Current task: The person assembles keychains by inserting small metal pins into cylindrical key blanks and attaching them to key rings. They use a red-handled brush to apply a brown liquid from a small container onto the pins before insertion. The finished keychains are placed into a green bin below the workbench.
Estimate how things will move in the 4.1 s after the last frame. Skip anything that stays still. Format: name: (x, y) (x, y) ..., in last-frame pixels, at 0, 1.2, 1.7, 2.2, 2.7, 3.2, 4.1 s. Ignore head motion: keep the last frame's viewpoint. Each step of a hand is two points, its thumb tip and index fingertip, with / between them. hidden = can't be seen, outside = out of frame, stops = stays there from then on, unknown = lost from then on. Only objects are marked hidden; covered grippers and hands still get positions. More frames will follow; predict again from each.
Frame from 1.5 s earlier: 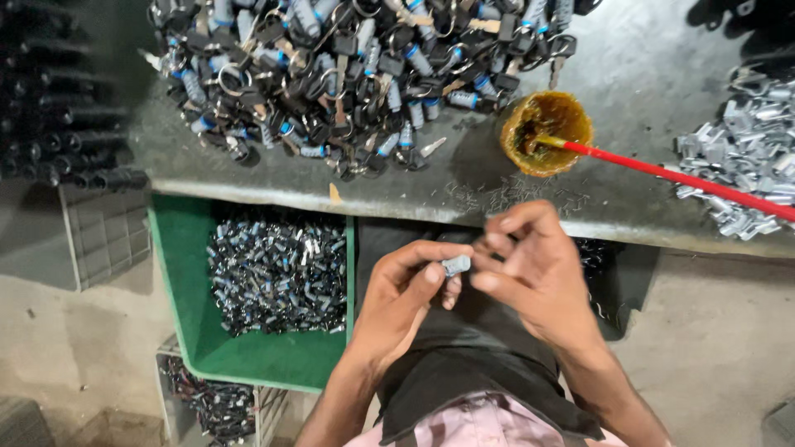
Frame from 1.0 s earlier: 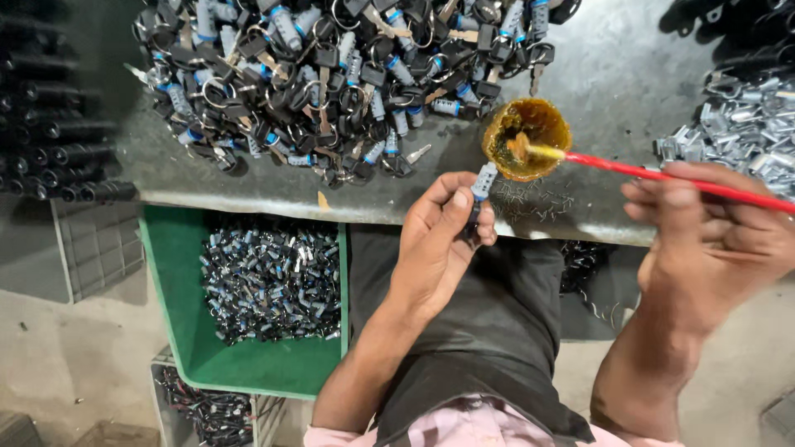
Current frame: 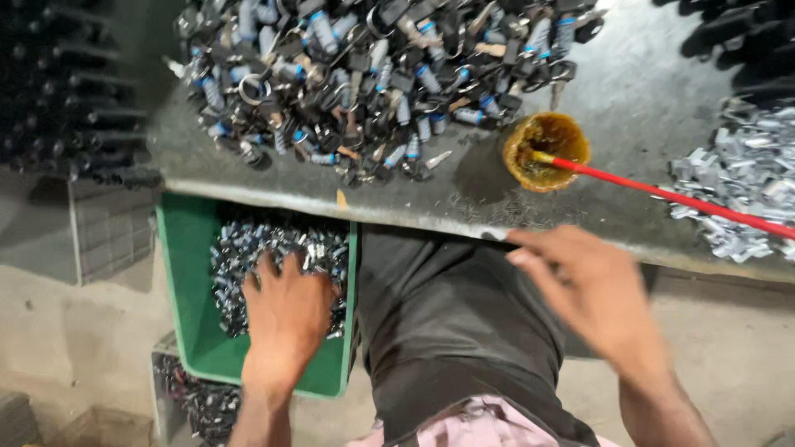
grey lock cylinder with keys: (395, 156) (419, 257) (425, 208) (443, 243) (450, 247) (458, 254) (464, 231)
left hand: (345, 297)/(343, 282) (447, 260)/(445, 264) (432, 209)/(420, 206) (435, 253)/(445, 238) (441, 253)/(453, 241) (446, 258)/(462, 246) (455, 240)/(475, 218)
right hand: (518, 258)/(515, 230) (458, 274)/(463, 263) (454, 235)/(457, 224) (456, 252)/(465, 246) (466, 257)/(475, 250) (471, 265)/(487, 246) (633, 224)/(635, 208)

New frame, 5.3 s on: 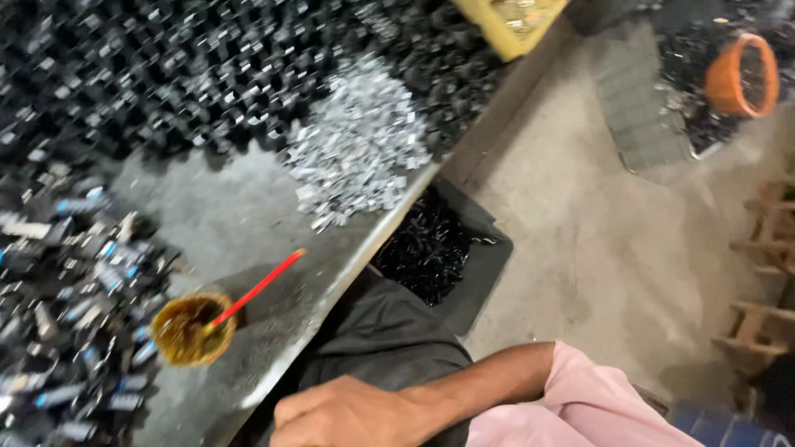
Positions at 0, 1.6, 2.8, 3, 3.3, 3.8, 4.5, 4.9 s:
right hand: outside outside/(314, 445) outside/(309, 441) outside outside (311, 445)/(306, 434) (303, 442)/(304, 428) outside

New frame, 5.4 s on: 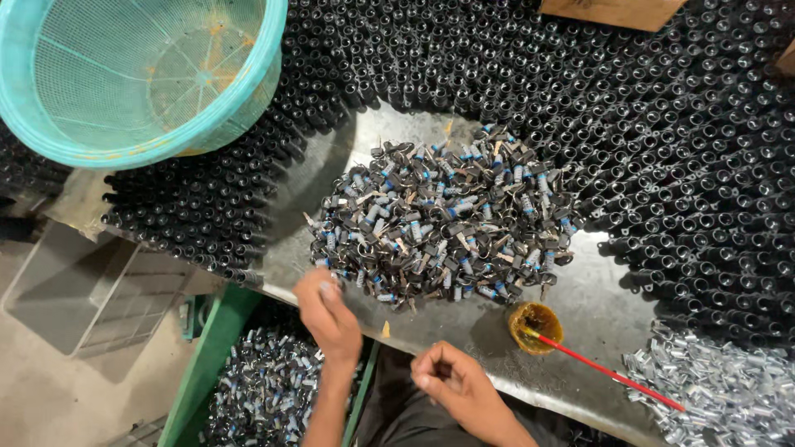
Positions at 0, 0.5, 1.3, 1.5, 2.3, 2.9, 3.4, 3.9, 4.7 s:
red-handled brush: (605, 370) (605, 370) (605, 370) (605, 370) (605, 370) (605, 370) (605, 370) (605, 370) (624, 379)
grey lock cylinder with keys: (330, 283) hidden hidden hidden (355, 303) (459, 364) (473, 377) (487, 400) (491, 341)
left hand: (334, 289)/(335, 281) (332, 278)/(340, 282) (353, 276)/(356, 275) (352, 275)/(356, 274) (352, 304)/(367, 294) (457, 371)/(463, 357) (459, 388)/(464, 374) (471, 404)/(482, 394) (475, 345)/(486, 342)
right hand: (420, 382)/(422, 376) (425, 243)/(430, 237) (402, 276)/(405, 273) (399, 289)/(402, 284) (446, 370)/(454, 370) (482, 404)/(492, 403) (478, 394)/(491, 394) (525, 421)/(557, 381) (629, 381)/(627, 376)

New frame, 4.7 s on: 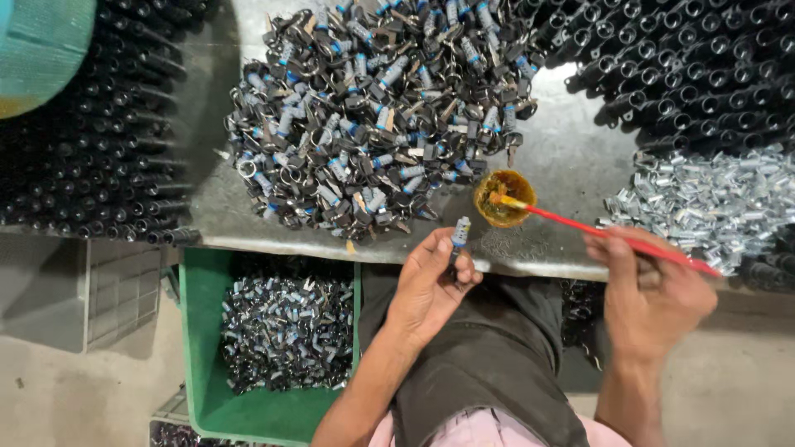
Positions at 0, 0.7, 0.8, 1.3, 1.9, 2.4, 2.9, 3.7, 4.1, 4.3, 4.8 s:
red-handled brush: (606, 235) (588, 226) (588, 226) (588, 226) (588, 226) (588, 226) (608, 238) (603, 175) stops
grey lock cylinder with keys: (378, 200) (378, 200) (379, 203) (353, 247) (446, 274) (457, 277) (467, 222) hidden hidden hidden hidden
grey lock cylinder with keys: (414, 184) (414, 184) (414, 184) (414, 184) (414, 184) (414, 184) (414, 184) (414, 184) (422, 182) (420, 191) (414, 277)
left hand: (442, 245)/(455, 237) (369, 243)/(357, 230) (382, 221)/(368, 208) (359, 251)/(379, 245) (439, 277)/(452, 268) (448, 285)/(459, 267) (453, 230)/(463, 226) (340, 283)/(332, 276) (424, 194)/(411, 181) (422, 200)/(408, 188) (440, 282)/(441, 280)
right hand: (611, 236)/(610, 230) (437, 262)/(438, 239) (433, 268)/(438, 240) (452, 280)/(449, 270) (458, 286)/(464, 278) (510, 281)/(530, 240) (625, 234)/(621, 231) (463, 276)/(459, 251) (447, 273)/(442, 249) (447, 273)/(442, 254) (459, 290)/(463, 280)

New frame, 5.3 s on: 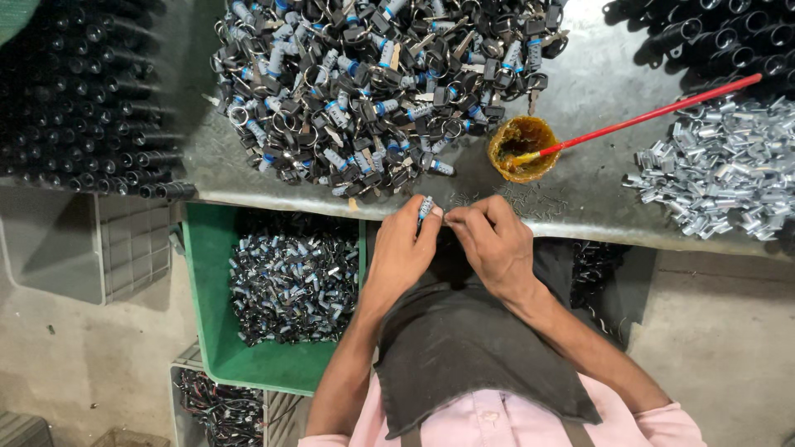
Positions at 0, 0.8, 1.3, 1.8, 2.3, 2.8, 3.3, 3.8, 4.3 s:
red-handled brush: (635, 120) (635, 120) (635, 120) (635, 120) (635, 120) (635, 120) (635, 120) (659, 181) (630, 154)
grey lock cylinder with keys: (425, 209) (428, 225) (448, 236) (462, 245) (471, 242) (474, 245) (480, 251) (482, 178) (432, 253)
left hand: (436, 208)/(428, 215) (440, 223)/(431, 223) (444, 245)/(449, 230) (456, 251)/(467, 238) (464, 252)/(470, 239) (465, 252)/(473, 241) (463, 256)/(473, 241) (464, 187)/(476, 183) (422, 259)/(447, 233)
right hand: (453, 224)/(455, 214) (459, 242)/(461, 232) (462, 249)/(468, 241) (473, 251)/(481, 241) (482, 251)/(491, 243) (489, 255)/(496, 246) (571, 195)/(571, 176) (649, 177)/(644, 176) (556, 230)/(556, 210)

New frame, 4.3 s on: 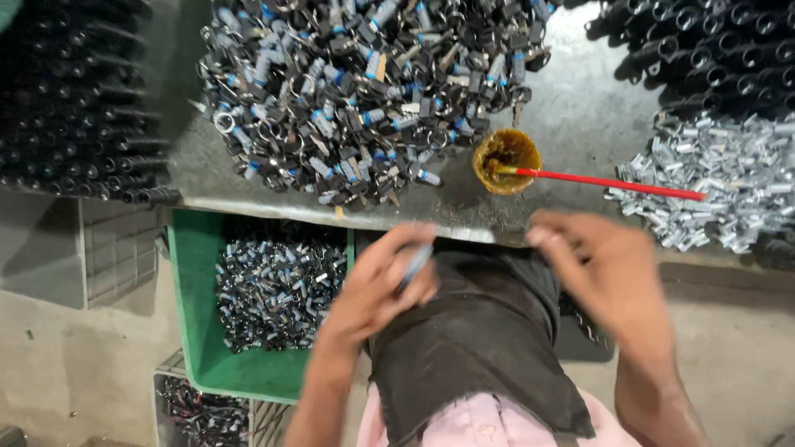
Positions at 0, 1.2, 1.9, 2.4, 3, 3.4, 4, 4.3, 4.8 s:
red-handled brush: (600, 183) (600, 183) (609, 169) (636, 212) (586, 193) (591, 170) stops
grey lock cylinder with keys: hidden (444, 249) (455, 216) (466, 198) hidden hidden hidden hidden hidden
left hand: (406, 268)/(432, 242) (438, 259)/(448, 242) (443, 226)/(449, 213) (445, 204)/(461, 200) (403, 269)/(397, 249) (454, 289)/(436, 223) (533, 363)/(564, 347) (521, 354)/(549, 341) (387, 222)/(388, 202)
right hand: (540, 239)/(539, 220) (458, 264)/(465, 256) (579, 180)/(605, 153) (630, 204)/(629, 199) (575, 195)/(582, 180) (554, 259)/(550, 231) outside/(457, 255) (685, 408)/(486, 276) (468, 286)/(448, 266)

